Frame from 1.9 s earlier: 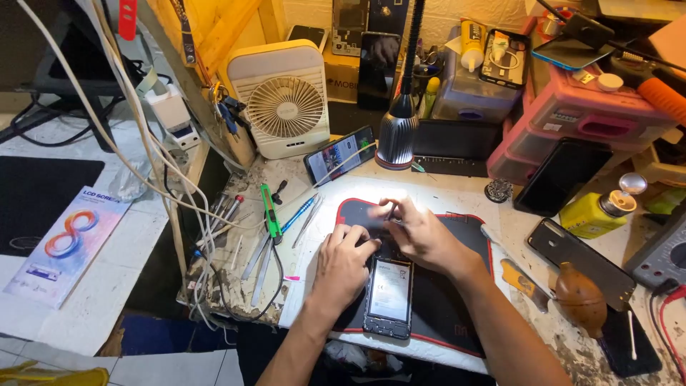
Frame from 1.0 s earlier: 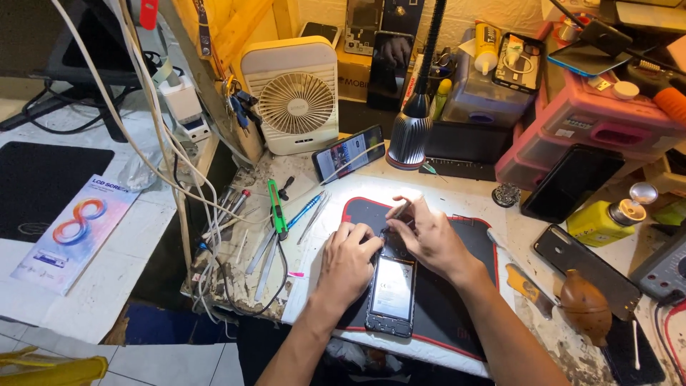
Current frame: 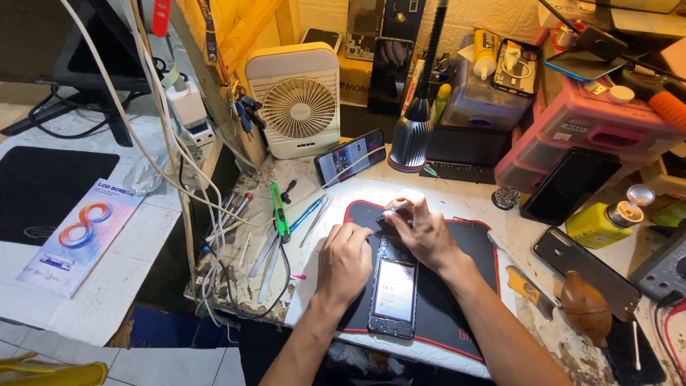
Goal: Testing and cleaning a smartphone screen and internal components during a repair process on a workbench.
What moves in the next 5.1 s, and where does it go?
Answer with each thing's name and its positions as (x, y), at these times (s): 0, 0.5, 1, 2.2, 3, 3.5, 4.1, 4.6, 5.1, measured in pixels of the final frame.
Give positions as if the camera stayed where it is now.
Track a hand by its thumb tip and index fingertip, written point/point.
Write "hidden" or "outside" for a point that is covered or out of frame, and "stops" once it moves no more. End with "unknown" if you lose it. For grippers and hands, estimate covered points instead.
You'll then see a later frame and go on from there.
silver precision screwdriver: (392, 211) (397, 218) (393, 223) (412, 222) (432, 230) (424, 220) (413, 226) (425, 223) (427, 223)
left hand: (358, 239)/(371, 236) (368, 235)/(366, 230) (367, 233)/(368, 231) (370, 235)/(371, 235) (394, 260)/(400, 262) (393, 262)/(403, 250) (390, 253)/(394, 256) (392, 256)/(394, 258) (389, 255)/(389, 257)
right hand: (390, 214)/(397, 200) (386, 226)/(404, 206) (383, 230)/(401, 210) (401, 231)/(421, 206) (425, 234)/(430, 217) (418, 232)/(422, 217) (409, 232)/(407, 212) (414, 231)/(423, 206) (417, 230)/(426, 207)

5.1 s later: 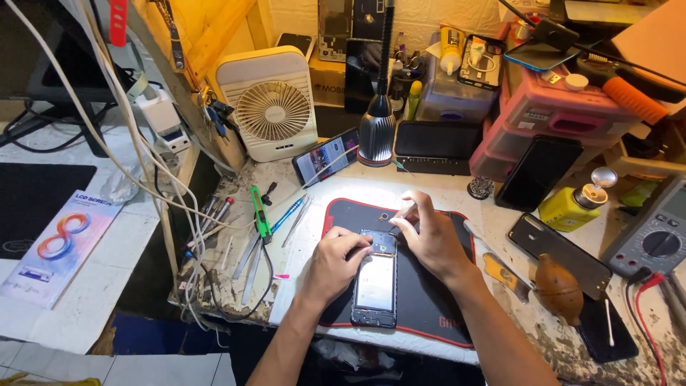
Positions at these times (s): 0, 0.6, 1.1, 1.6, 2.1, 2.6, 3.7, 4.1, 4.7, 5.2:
smartphone under repair: (375, 279) (375, 276) (375, 276) (375, 278) (376, 277) (376, 277) (375, 278) (379, 273) (360, 260) (352, 261)
silver precision screwdriver: (404, 214) (399, 221) (401, 220) (416, 215) (407, 221) (403, 215) (438, 231) (428, 228) hidden hidden
left hand: (369, 248)/(369, 249) (367, 235)/(365, 237) (364, 236)/(364, 237) (380, 256)/(385, 247) (380, 253)/(387, 244) (379, 253)/(385, 245) (351, 235)/(355, 223) (397, 292)/(363, 244) (370, 287)/(349, 241) (371, 280)/(356, 249)
right hand: (395, 221)/(402, 198) (388, 226)/(413, 200) (384, 230)/(411, 203) (410, 224)/(416, 201) (395, 225)/(401, 210) (391, 224)/(392, 202) (438, 255)/(432, 218) (419, 236)/(420, 210) (388, 219)/(389, 218) (373, 234)/(369, 232)

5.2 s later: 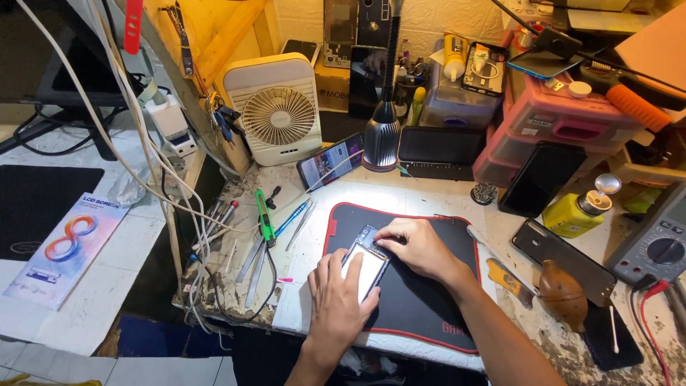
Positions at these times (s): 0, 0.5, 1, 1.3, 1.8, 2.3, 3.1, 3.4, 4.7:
left hand: (375, 288)/(361, 256) (377, 281)/(367, 253) (379, 278)/(371, 249) (379, 278)/(372, 249) (380, 277)/(372, 247) stops

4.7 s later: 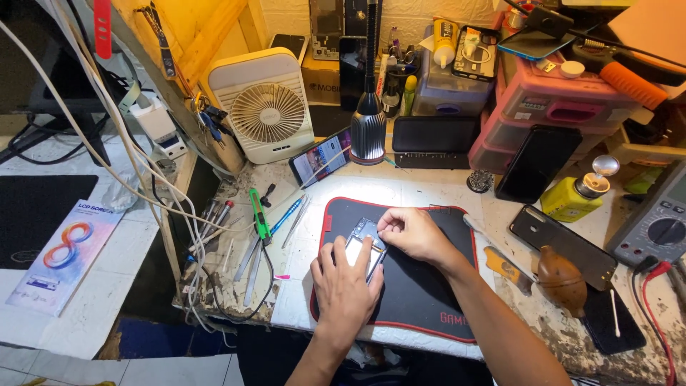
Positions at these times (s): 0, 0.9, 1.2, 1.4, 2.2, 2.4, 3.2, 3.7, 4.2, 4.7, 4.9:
smartphone under repair: (357, 262) (362, 258) (361, 258) (360, 259) (357, 251) (353, 250) (334, 245) (330, 238) (348, 249) stops
black phone back cover: (563, 246) (563, 246) (563, 246) (563, 246) (563, 246) (563, 246) (553, 238) (381, 243) (348, 239) (347, 245) (346, 246)
small SIM card tray: (379, 235) (407, 212) (417, 209) (440, 199) (438, 207) stops
left hand: (378, 266)/(367, 239) (378, 267)/(377, 243) (377, 264)/(374, 243) (376, 265)/(374, 244) (373, 268)/(345, 236) (369, 257)/(341, 234) (339, 244)/(322, 228) (327, 239)/(314, 212) (320, 231)/(319, 213) (331, 239)/(335, 215) (331, 239)/(333, 215)
right hand: (384, 234)/(379, 234) (408, 216)/(405, 218) (421, 206)/(415, 208) (443, 200)/(436, 202) (444, 213)/(443, 201) (446, 202)/(446, 190) (536, 228)/(528, 230) (386, 221)/(384, 211) (361, 215)/(359, 211) (361, 225)/(362, 213) (358, 227)/(361, 215)

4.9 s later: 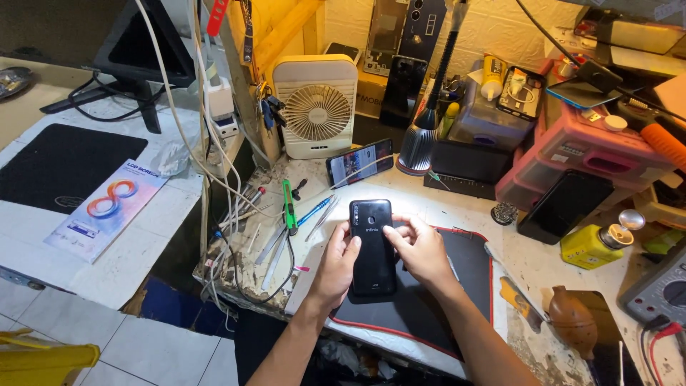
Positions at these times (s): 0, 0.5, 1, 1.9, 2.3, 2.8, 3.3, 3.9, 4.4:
smartphone under repair: (373, 250) (373, 253) (377, 284) (371, 276) (363, 262) (374, 254) (373, 244) (385, 260) (392, 249)
black phone back cover: (373, 248) (373, 253) (377, 284) (371, 276) (364, 262) (374, 254) (373, 244) (386, 260) (392, 249)
left hand: (361, 238)/(365, 216) (363, 235)/(370, 220) (372, 242)/(378, 262) (380, 231)/(375, 255) (360, 219)/(369, 235) (359, 233)/(380, 242) (355, 233)/(380, 237) (371, 247)/(386, 269) (379, 254)/(382, 292)
right hand: (387, 232)/(390, 222) (384, 234)/(381, 232) (385, 234)/(386, 245) (395, 226)/(397, 253) (378, 245)/(388, 278) (385, 238)/(402, 265) (385, 245)/(408, 265) (401, 226)/(388, 254) (411, 213)/(396, 237)

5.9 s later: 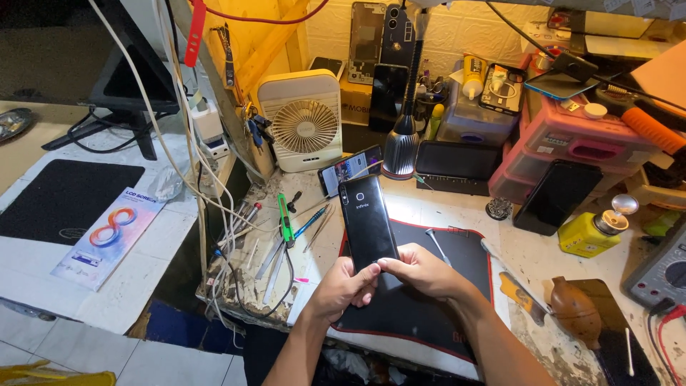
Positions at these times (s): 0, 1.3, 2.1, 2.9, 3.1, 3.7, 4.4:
smartphone under repair: (369, 228) (368, 258) (376, 301) (361, 266) (367, 256) (361, 259) (383, 295)
black phone back cover: (369, 228) (368, 258) (376, 301) (361, 266) (367, 256) (361, 259) hidden
left hand: (380, 265)/(374, 291) (342, 241)/(343, 269) (362, 247)/(356, 278) (332, 232)/(352, 240) (364, 247)/(367, 232) (342, 234)/(383, 245) (388, 280)/(397, 259)
right hand: (379, 261)/(382, 283) (380, 255)/(403, 270) (380, 244)/(398, 261) (372, 259)/(401, 277) (395, 234)/(394, 271) (463, 228)/(454, 233) (398, 260)/(384, 256)

